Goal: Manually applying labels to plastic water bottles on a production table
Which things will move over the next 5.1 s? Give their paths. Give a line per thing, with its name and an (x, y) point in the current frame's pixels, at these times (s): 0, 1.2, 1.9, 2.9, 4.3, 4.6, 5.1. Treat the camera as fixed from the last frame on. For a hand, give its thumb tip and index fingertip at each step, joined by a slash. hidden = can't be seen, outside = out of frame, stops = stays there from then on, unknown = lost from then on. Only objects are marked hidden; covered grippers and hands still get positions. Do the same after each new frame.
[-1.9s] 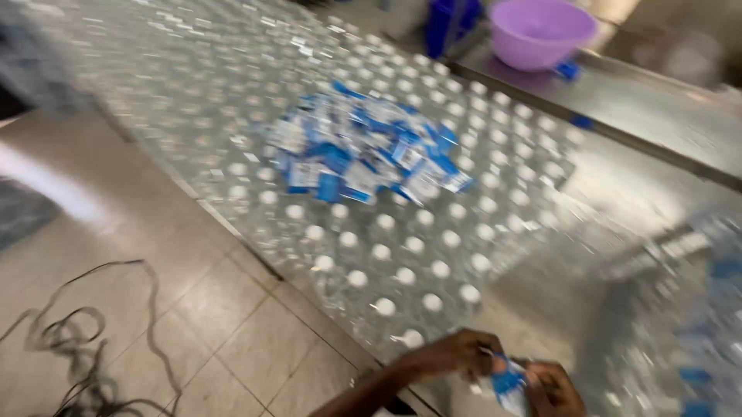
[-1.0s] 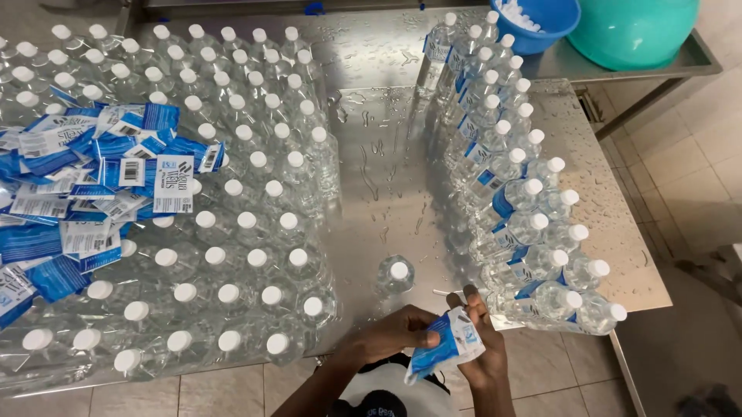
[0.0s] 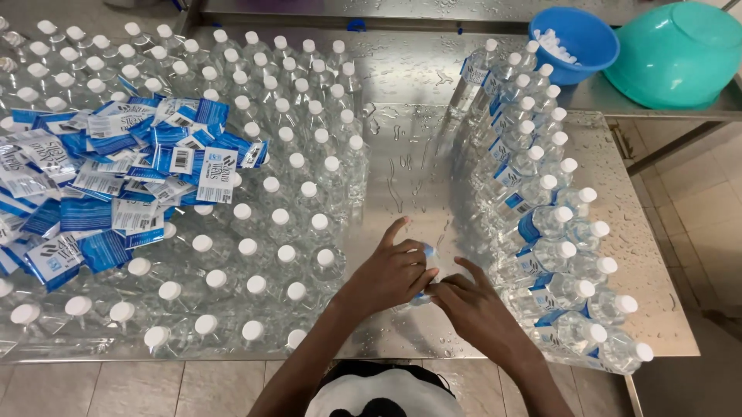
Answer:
clear water bottle with white cap: (420, 278) (432, 283) (426, 285) (433, 294) stops
blue and white sleeve label: (425, 273) (435, 275) (425, 284) (433, 290) (429, 286) (426, 285) (422, 281)
left hand: (439, 272)/(420, 280) (423, 263)/(429, 256) (413, 278)/(424, 253) (416, 290)/(426, 261) (419, 287)/(423, 257) (410, 283)/(416, 265) (418, 282)/(419, 269)
right hand: (438, 296)/(431, 293) (433, 307)/(432, 292) (438, 278)/(428, 262) (448, 295)/(444, 275) (442, 294)/(439, 265) (439, 307)/(440, 296) (421, 316)/(415, 312)

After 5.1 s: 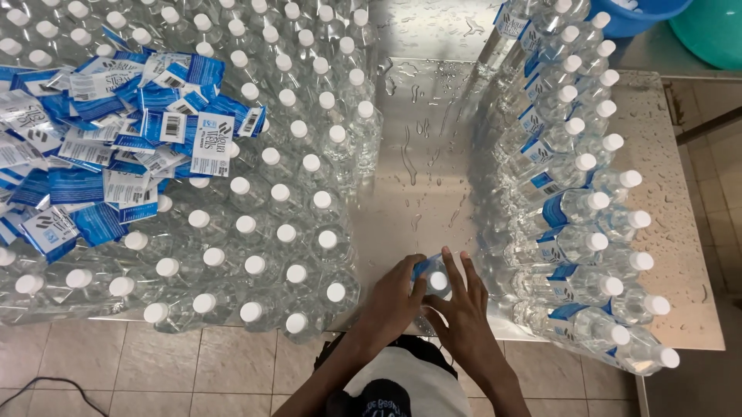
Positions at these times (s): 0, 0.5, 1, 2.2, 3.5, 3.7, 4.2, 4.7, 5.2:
right hand: (424, 310)/(417, 305) (451, 306)/(447, 293) (448, 304)/(456, 284) (434, 314)/(430, 302) (431, 317)/(437, 305) (427, 319)/(429, 309) (437, 312)/(448, 296) (433, 312)/(435, 305) (435, 310)/(438, 305)

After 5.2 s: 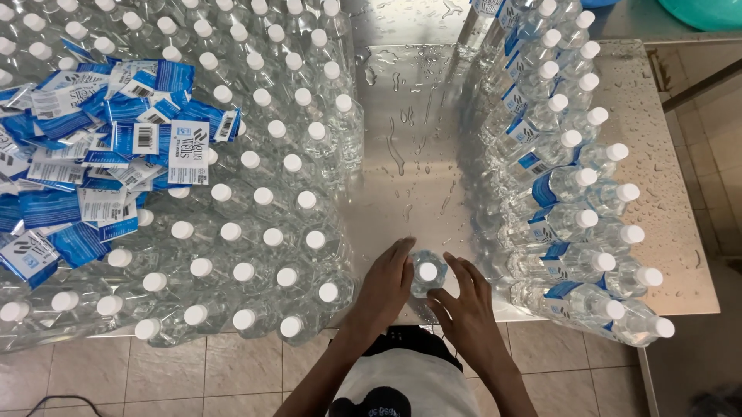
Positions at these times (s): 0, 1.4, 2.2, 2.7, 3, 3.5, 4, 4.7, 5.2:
left hand: (409, 259)/(415, 242) (409, 277)/(410, 246) (407, 263)/(413, 245) (406, 258)/(413, 246) (405, 277)/(408, 247) (405, 279)/(410, 246) (403, 272)/(407, 246) (398, 265)/(405, 244) (400, 267)/(410, 246)
right hand: (429, 301)/(432, 296) (441, 288)/(447, 259) (443, 276)/(444, 256) (442, 274)/(439, 252) (441, 282)/(444, 257) (439, 287)/(445, 258) (445, 283)/(447, 260) stops

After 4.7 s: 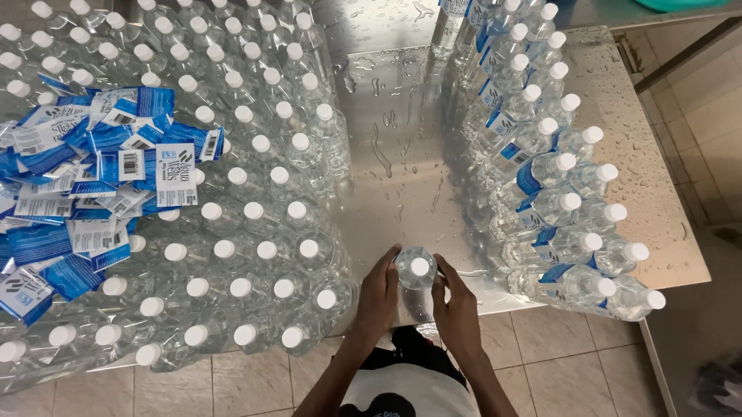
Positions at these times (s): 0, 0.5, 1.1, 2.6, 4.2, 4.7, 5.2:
clear water bottle with white cap: (416, 270) (417, 269) (415, 269) (410, 266) (426, 86) (452, 27) (452, 38)
blue and white sleeve label: (414, 266) (414, 265) (412, 264) (398, 263) (426, 80) (454, 22) (454, 31)
left hand: (392, 264)/(397, 243) (393, 265)/(401, 244) (390, 273)/(396, 248) (384, 263)/(382, 258) unknown
right hand: (437, 280)/(437, 255) (437, 275)/(435, 252) (437, 281)/(435, 255) (398, 289)/(413, 251) (427, 69)/(431, 54) outside (312, 123)/(317, 106)

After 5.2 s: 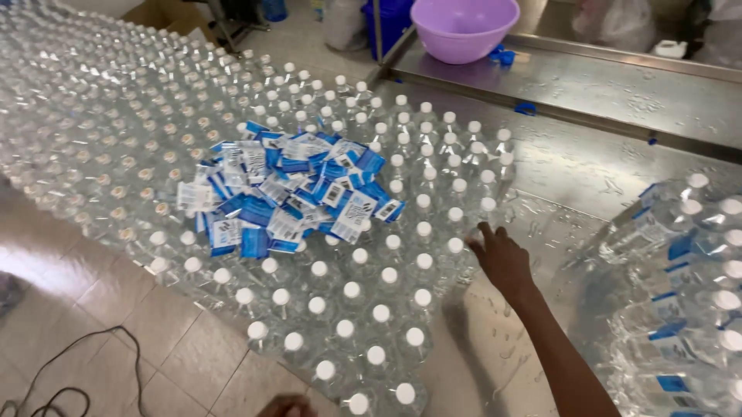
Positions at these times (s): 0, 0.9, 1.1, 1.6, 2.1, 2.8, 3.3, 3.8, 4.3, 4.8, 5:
clear water bottle with white cap: (475, 229) (500, 406) stops
blue and white sleeve label: (355, 215) (348, 255) (334, 325) (466, 412) outside outside outside outside (535, 406) (520, 403) (523, 405)
left hand: (291, 401)/(301, 388) (331, 244)/(334, 241) (357, 293)/(355, 294) (469, 405)/(474, 379) (502, 398)/outside (513, 403)/outside outside outside (540, 411)/(527, 399) (531, 396)/(545, 400) (523, 391)/(547, 395)
right hand: (475, 238)/(485, 226) (509, 404)/(517, 395) (489, 394)/(507, 368) (489, 408)/(486, 397) outside outside outside outside outside outside outside

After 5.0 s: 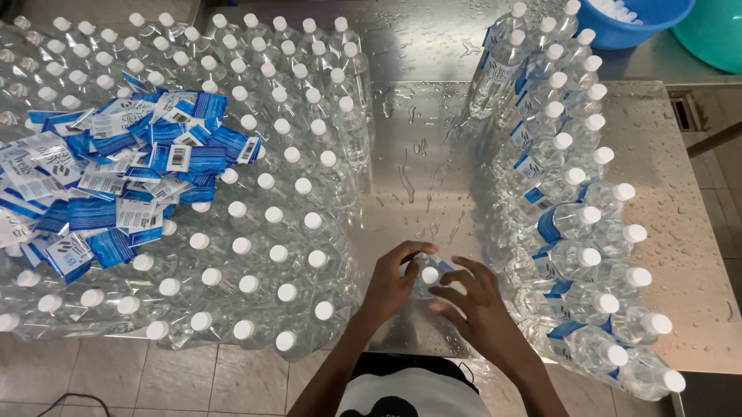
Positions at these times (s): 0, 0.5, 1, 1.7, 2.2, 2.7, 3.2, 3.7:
clear water bottle with white cap: (428, 279) (430, 281) (431, 280) hidden hidden (446, 254) (438, 272) (434, 273)
left hand: (416, 259)/(435, 253) (418, 258)/(432, 247) (410, 270)/(416, 250) unknown
right hand: (438, 304)/(433, 289) (448, 278)/(441, 254) (444, 281)/(440, 256) unknown

